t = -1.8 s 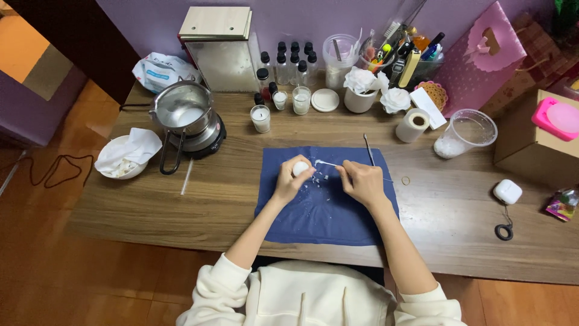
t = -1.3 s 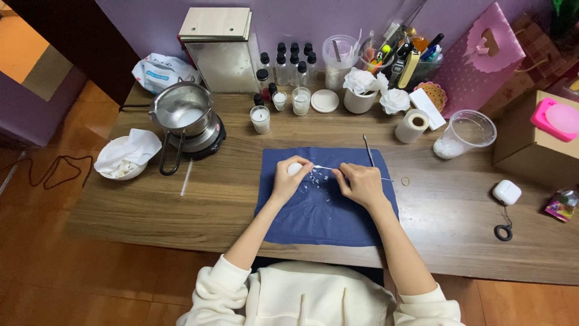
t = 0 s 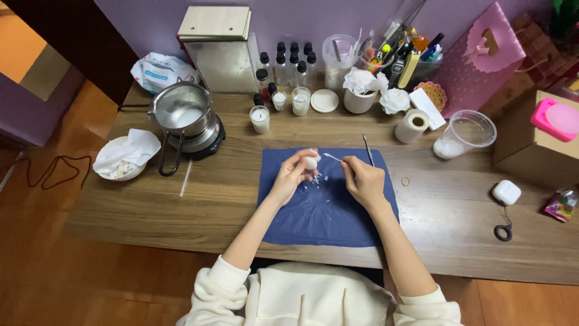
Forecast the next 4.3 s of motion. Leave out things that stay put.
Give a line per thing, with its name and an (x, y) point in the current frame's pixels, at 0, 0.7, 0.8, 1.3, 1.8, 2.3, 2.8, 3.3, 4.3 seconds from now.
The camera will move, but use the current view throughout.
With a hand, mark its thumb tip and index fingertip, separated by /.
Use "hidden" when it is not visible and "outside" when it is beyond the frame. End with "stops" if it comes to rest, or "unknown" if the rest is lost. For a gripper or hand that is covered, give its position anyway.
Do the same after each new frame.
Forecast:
thin metal carving tool: (339, 160) (337, 163) (337, 162) (328, 177) (321, 181) (323, 173) (322, 176) stops
left hand: (306, 156)/(316, 156) (305, 158)/(310, 140) (297, 152)/(308, 149) (304, 155)/(314, 145) (296, 153)/(313, 160) (291, 157)/(306, 144) (319, 175)/(312, 161) (321, 179)/(309, 163) (325, 178)/(309, 167)
right hand: (344, 162)/(343, 165) (341, 164)/(342, 165) (342, 163)/(342, 166) (328, 178)/(333, 177) (323, 180)/(330, 181) (327, 172)/(330, 179) (325, 175)/(329, 184) (326, 177)/(332, 188) (324, 177)/(334, 190)

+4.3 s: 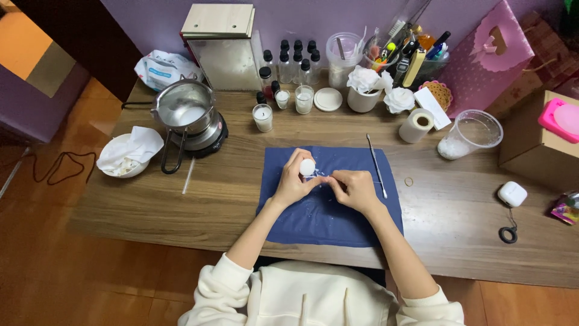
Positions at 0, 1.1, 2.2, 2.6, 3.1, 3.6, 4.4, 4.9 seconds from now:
left hand: (328, 177)/(313, 166) (328, 178)/(312, 168) (329, 178)/(311, 171) (329, 181)/(311, 175) (328, 183)/(310, 181) (328, 184)/(309, 184) (323, 174)/(309, 177) (305, 157)/(309, 161)
right hand: (327, 176)/(337, 190) (327, 176)/(339, 190) (330, 175)/(339, 186) (332, 174)/(341, 186) (332, 176)/(341, 185) (332, 177)/(341, 186) (331, 171)/(340, 183) (336, 170)/(346, 178)

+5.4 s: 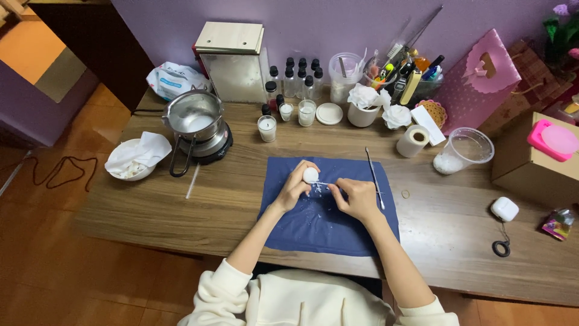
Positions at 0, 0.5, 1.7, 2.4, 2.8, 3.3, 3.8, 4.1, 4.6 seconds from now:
left hand: (309, 186)/(318, 173) (320, 179)/(316, 179) (309, 172)/(315, 166) (328, 191)/(318, 182) (327, 188)/(317, 186) (328, 187)/(314, 186) (328, 187)/(313, 189) (327, 187)/(312, 190) (323, 181)/(311, 183)

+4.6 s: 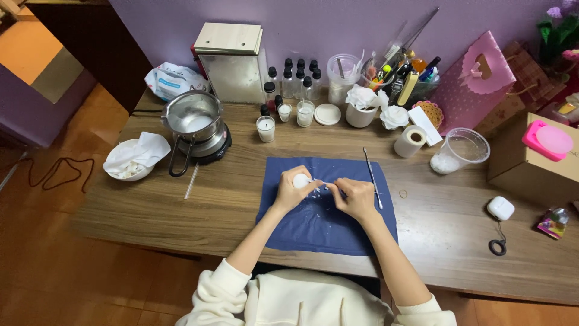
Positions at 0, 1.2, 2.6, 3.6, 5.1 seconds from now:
right hand: (329, 183)/(338, 192) (325, 186)/(334, 195) (326, 185)/(335, 196) (328, 183)/(338, 195) (338, 176)/(334, 176)

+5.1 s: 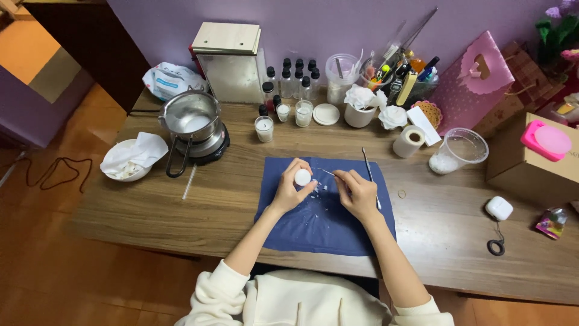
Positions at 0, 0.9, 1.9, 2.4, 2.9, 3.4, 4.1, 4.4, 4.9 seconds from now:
thin metal carving tool: (332, 174) (324, 182) (321, 187) stops
left hand: (317, 181)/(310, 176) (317, 182)/(312, 166) (324, 191)/(314, 164) (321, 188)/(314, 170) (319, 187)/(312, 172) (320, 188)/(313, 174) (318, 185)/(311, 174) stops
right hand: (338, 176)/(334, 176) (326, 183)/(326, 184) (319, 187)/(316, 189) (320, 187)/(317, 192) (320, 187)/(316, 191) (321, 189)/(316, 192) (320, 187)/(316, 191) stops

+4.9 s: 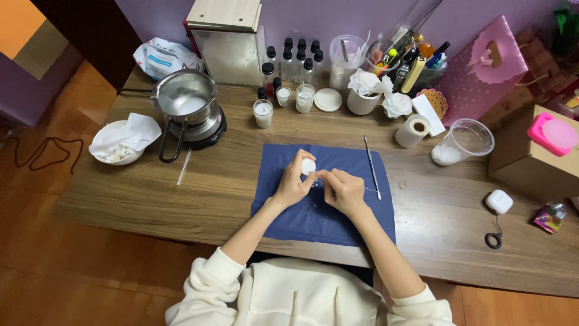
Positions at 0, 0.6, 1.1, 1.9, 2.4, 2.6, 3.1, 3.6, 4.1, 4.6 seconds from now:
left hand: (320, 171)/(312, 162) (323, 173)/(315, 166) (315, 168)/(309, 157) (322, 176)/(315, 163) (322, 176)/(314, 164) (322, 175)/(314, 164) (322, 174)/(313, 165) (322, 174)/(313, 169) (321, 175)/(313, 175) (320, 174)/(312, 176)

